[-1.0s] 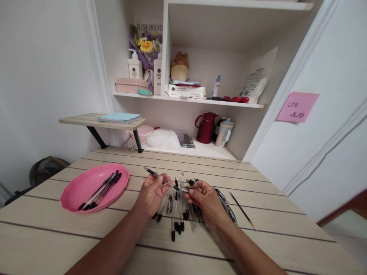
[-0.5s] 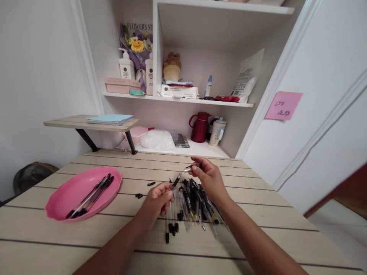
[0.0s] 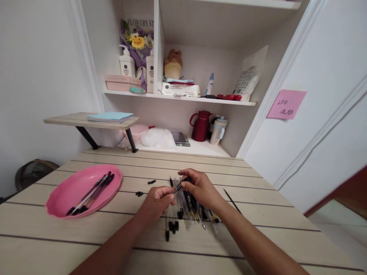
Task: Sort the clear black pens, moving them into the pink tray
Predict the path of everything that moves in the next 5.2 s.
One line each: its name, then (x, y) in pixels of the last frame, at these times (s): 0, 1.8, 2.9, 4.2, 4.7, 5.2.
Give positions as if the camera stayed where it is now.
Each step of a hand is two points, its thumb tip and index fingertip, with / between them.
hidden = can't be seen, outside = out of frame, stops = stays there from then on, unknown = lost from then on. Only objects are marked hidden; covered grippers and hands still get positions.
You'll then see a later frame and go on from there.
clear black pen: (172, 192) (85, 197) hidden hidden hidden hidden
clear pen barrel: hidden hidden (147, 203) (157, 204) (160, 203) (161, 200)
black ink refill: (234, 203) (234, 203) (234, 203) (185, 168) (183, 170) (180, 173)
left hand: (175, 196)/(179, 191) (96, 183)/(98, 182) (153, 193)/(154, 196) (164, 193)/(164, 192) (166, 198)/(166, 196) (166, 198)/(165, 196)
right hand: (183, 184)/(178, 174) (203, 191)/(198, 188) (220, 169)/(218, 172) (189, 164)/(188, 162) (191, 162)/(191, 160) (185, 166)/(184, 165)

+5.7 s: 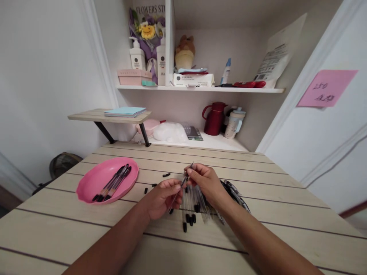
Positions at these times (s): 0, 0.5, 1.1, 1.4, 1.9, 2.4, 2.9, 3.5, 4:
clear pen barrel: (177, 194) (176, 194) (163, 179) (144, 166) (140, 163) (142, 166) (142, 166) (144, 165) (140, 168)
left hand: (181, 187)/(183, 187) (181, 185)/(183, 187) (166, 171)/(165, 170) (146, 161)/(146, 160) (142, 160)/(141, 157) (143, 160)/(141, 159) (141, 160)/(140, 159) (145, 160)/(143, 160) (137, 158)/(140, 162)
right hand: (188, 170)/(187, 173) (185, 172)/(184, 178) (179, 186)/(181, 191) (169, 194)/(167, 196) (153, 190)/(152, 189) (153, 186)/(155, 184) (154, 186)/(155, 183) (155, 181)/(157, 180) (158, 184)/(158, 186)

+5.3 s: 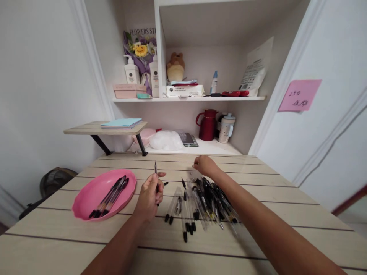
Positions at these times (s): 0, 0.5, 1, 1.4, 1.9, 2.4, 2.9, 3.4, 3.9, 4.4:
clear pen barrel: (156, 183) (162, 186) (156, 182) (150, 178) (155, 182) (166, 187) (176, 189) (175, 192) (172, 191) (167, 192)
small black end plug: (158, 204) (158, 207) (154, 203) (149, 198) hidden hidden hidden hidden hidden hidden
black pen grip section: hidden hidden hidden hidden hidden (203, 180) (187, 175) (184, 180) (178, 178) (170, 177)
left hand: (157, 175)/(164, 175) (164, 180)/(168, 176) (158, 176)/(161, 169) (152, 173)/(154, 167) (159, 176)/(162, 171) (169, 184)/(173, 180) (177, 191)/(181, 189) (177, 192)/(181, 188) (177, 189)/(174, 177) (169, 183)/(173, 176)
right hand: (194, 166)/(195, 168) (195, 175)/(189, 173) (194, 176)/(191, 175) (189, 170)/(187, 171) (207, 186)/(207, 185) (204, 183)/(203, 185) (187, 173)/(187, 171) (184, 179)/(185, 179) (176, 180)/(180, 184) (179, 174)/(180, 178)

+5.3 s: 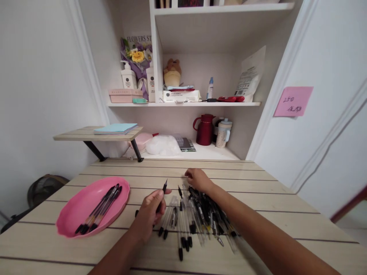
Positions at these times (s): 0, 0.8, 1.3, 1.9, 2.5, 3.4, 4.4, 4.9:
clear pen barrel: (160, 202) (163, 203) (164, 203) (166, 203) (165, 202) (170, 205) (173, 211) (169, 200)
black pen grip section: (165, 187) (169, 191) (170, 191) (171, 193) (170, 194) (175, 195) hidden hidden
small metal pen tip: (185, 176) (171, 184) (172, 185) (174, 189) (173, 190) (178, 190) hidden hidden
clear pen cap with black clip: hidden hidden hidden hidden hidden (226, 188) (185, 194) (172, 183)
left hand: (163, 192)/(169, 192) (167, 195)/(171, 201) (168, 196)/(168, 211) (170, 198)/(168, 214) (169, 197)/(168, 213) (175, 201)/(179, 202) (180, 209)/(180, 219) (171, 199)/(175, 196)
right hand: (190, 180)/(186, 179) (169, 183)/(170, 181) (171, 187)/(169, 186) (172, 191)/(170, 188) (171, 191)/(171, 190) (228, 194)/(228, 194) (182, 197)/(181, 197) (188, 191)/(185, 186)

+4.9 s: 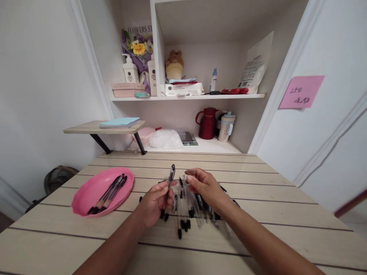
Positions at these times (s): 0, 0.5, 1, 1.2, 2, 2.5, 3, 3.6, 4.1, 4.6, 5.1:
clear pen barrel: (169, 187) (103, 196) hidden hidden hidden hidden hidden hidden hidden hidden hidden
clear pen barrel with black end: (166, 205) (166, 205) (166, 205) (166, 205) (165, 204) (168, 196) (170, 193) (175, 196) (177, 200) stops
black ink refill: hidden hidden hidden hidden hidden hidden (211, 180) (211, 165) (207, 168) (201, 167) (196, 173)
left hand: (171, 186)/(175, 184) (107, 189)/(107, 191) (152, 189)/(153, 190) (152, 190)/(153, 193) (166, 197)/(166, 198) (170, 185)/(169, 189) (172, 185)/(173, 188) (179, 189)/(177, 195) (181, 192)/(179, 200) stops
right hand: (187, 179)/(185, 175) (214, 186)/(212, 190) (213, 191)/(211, 193) (213, 190)/(211, 194) (214, 178)/(213, 181) (218, 173)/(217, 177) (211, 178)/(211, 180) (211, 159)/(209, 163) (211, 157)/(210, 158) (206, 159)/(206, 161) (200, 165)/(199, 168)

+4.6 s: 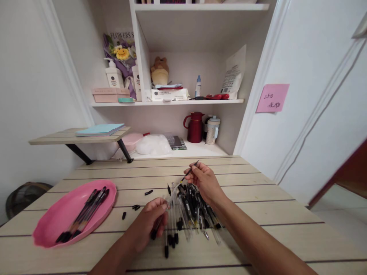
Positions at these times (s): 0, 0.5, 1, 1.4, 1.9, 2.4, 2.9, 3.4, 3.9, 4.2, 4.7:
clear pen barrel with black end: (163, 212) (165, 212) (157, 200) (149, 194) (150, 196) (155, 199) (156, 200) (155, 200) (157, 203) stops
black ink refill: (187, 174) (182, 181) hidden hidden hidden hidden hidden hidden hidden hidden hidden
black pen grip section: hidden hidden hidden hidden hidden hidden hidden (181, 184) (181, 171) (173, 171) (167, 182)
left hand: (168, 204)/(167, 212) (168, 205)/(167, 210) (159, 199)/(158, 198) (151, 194)/(149, 191) (153, 195)/(151, 193) (157, 199)/(156, 196) (157, 198)/(156, 197) (158, 199)/(156, 197) (160, 200)/(158, 199) stops
right hand: (192, 166)/(192, 168) (186, 173)/(186, 176) (191, 171)/(191, 174) (187, 183)/(185, 183) (184, 186)/(185, 181) (186, 174)/(186, 177) (188, 177)/(187, 178) (184, 185)/(184, 182) (181, 167)/(179, 169) (174, 168)/(174, 167) (167, 179)/(167, 177)

